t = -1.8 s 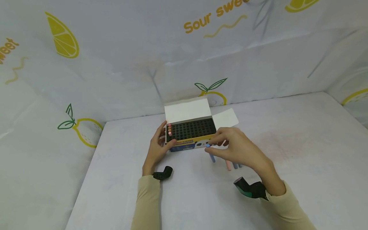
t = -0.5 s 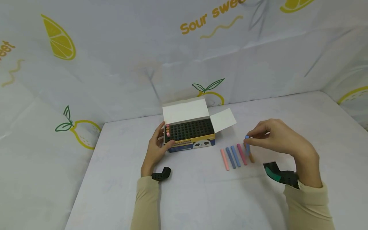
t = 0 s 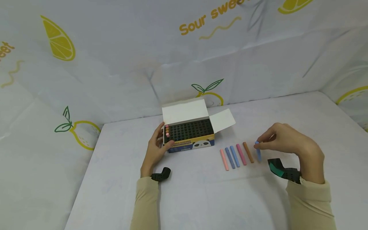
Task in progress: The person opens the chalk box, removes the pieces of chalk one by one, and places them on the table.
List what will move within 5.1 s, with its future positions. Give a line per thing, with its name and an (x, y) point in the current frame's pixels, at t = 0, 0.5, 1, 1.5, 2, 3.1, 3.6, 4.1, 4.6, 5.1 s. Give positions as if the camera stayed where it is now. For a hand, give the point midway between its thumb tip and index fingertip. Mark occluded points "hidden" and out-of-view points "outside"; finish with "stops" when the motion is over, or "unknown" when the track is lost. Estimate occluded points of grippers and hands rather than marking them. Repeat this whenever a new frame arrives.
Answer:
right hand: (260, 148) (258, 147) (255, 144) (254, 145) (254, 146) (241, 142) (228, 146) (213, 150) (196, 149) (175, 136)

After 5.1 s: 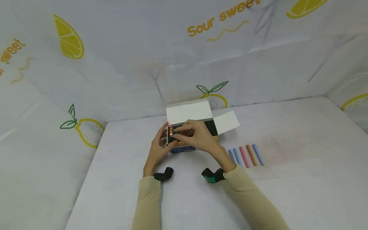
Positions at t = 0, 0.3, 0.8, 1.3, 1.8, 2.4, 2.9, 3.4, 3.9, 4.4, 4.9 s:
light pink chalk stick: (171, 135) (171, 135) (171, 135) (172, 135) (171, 134) (171, 134) (169, 132) (171, 131) (174, 134) (180, 138) (189, 142)
right hand: (179, 136) (173, 132) (174, 134) (175, 137) (174, 134) (174, 134) (171, 129) (172, 127) (176, 131) (182, 134) (191, 139)

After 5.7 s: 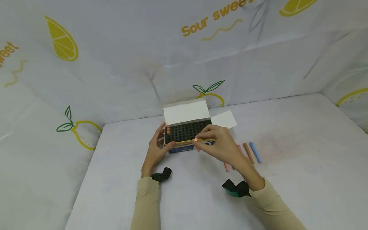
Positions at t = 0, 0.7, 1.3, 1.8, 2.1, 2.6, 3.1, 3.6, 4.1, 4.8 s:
light pink chalk stick: (197, 145) (207, 144) (229, 140) (240, 143) (255, 145) (263, 151) stops
right hand: (199, 143) (209, 145) (230, 138) (245, 139) (258, 140) (264, 145) (262, 142) (260, 145) (260, 145) (262, 140)

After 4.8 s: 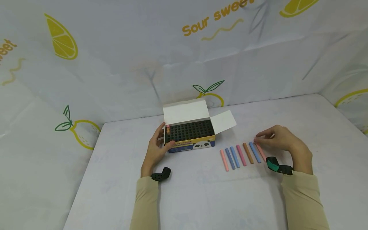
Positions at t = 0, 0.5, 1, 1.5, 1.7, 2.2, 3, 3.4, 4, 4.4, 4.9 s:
right hand: (261, 140) (259, 133) (261, 117) (244, 117) (233, 119) (205, 122) (172, 132) (171, 132) (171, 133) (170, 129) (169, 129)

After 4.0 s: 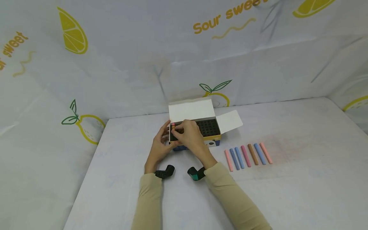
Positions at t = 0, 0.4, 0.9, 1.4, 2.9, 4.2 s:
brown chalk stick: (174, 129) (173, 128) (172, 127) (172, 126) (184, 136) (198, 152)
right hand: (176, 131) (175, 127) (174, 127) (173, 124) (186, 133) (198, 151)

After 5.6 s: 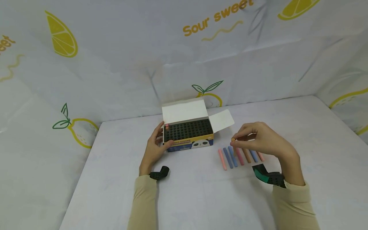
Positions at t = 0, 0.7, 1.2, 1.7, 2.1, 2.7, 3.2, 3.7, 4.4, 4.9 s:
brown chalk stick: (235, 148) (258, 148) (268, 152) stops
right hand: (237, 146) (260, 143) (269, 146) (268, 143) (265, 142) (263, 143) (264, 142) (265, 139) (261, 124) (244, 118)

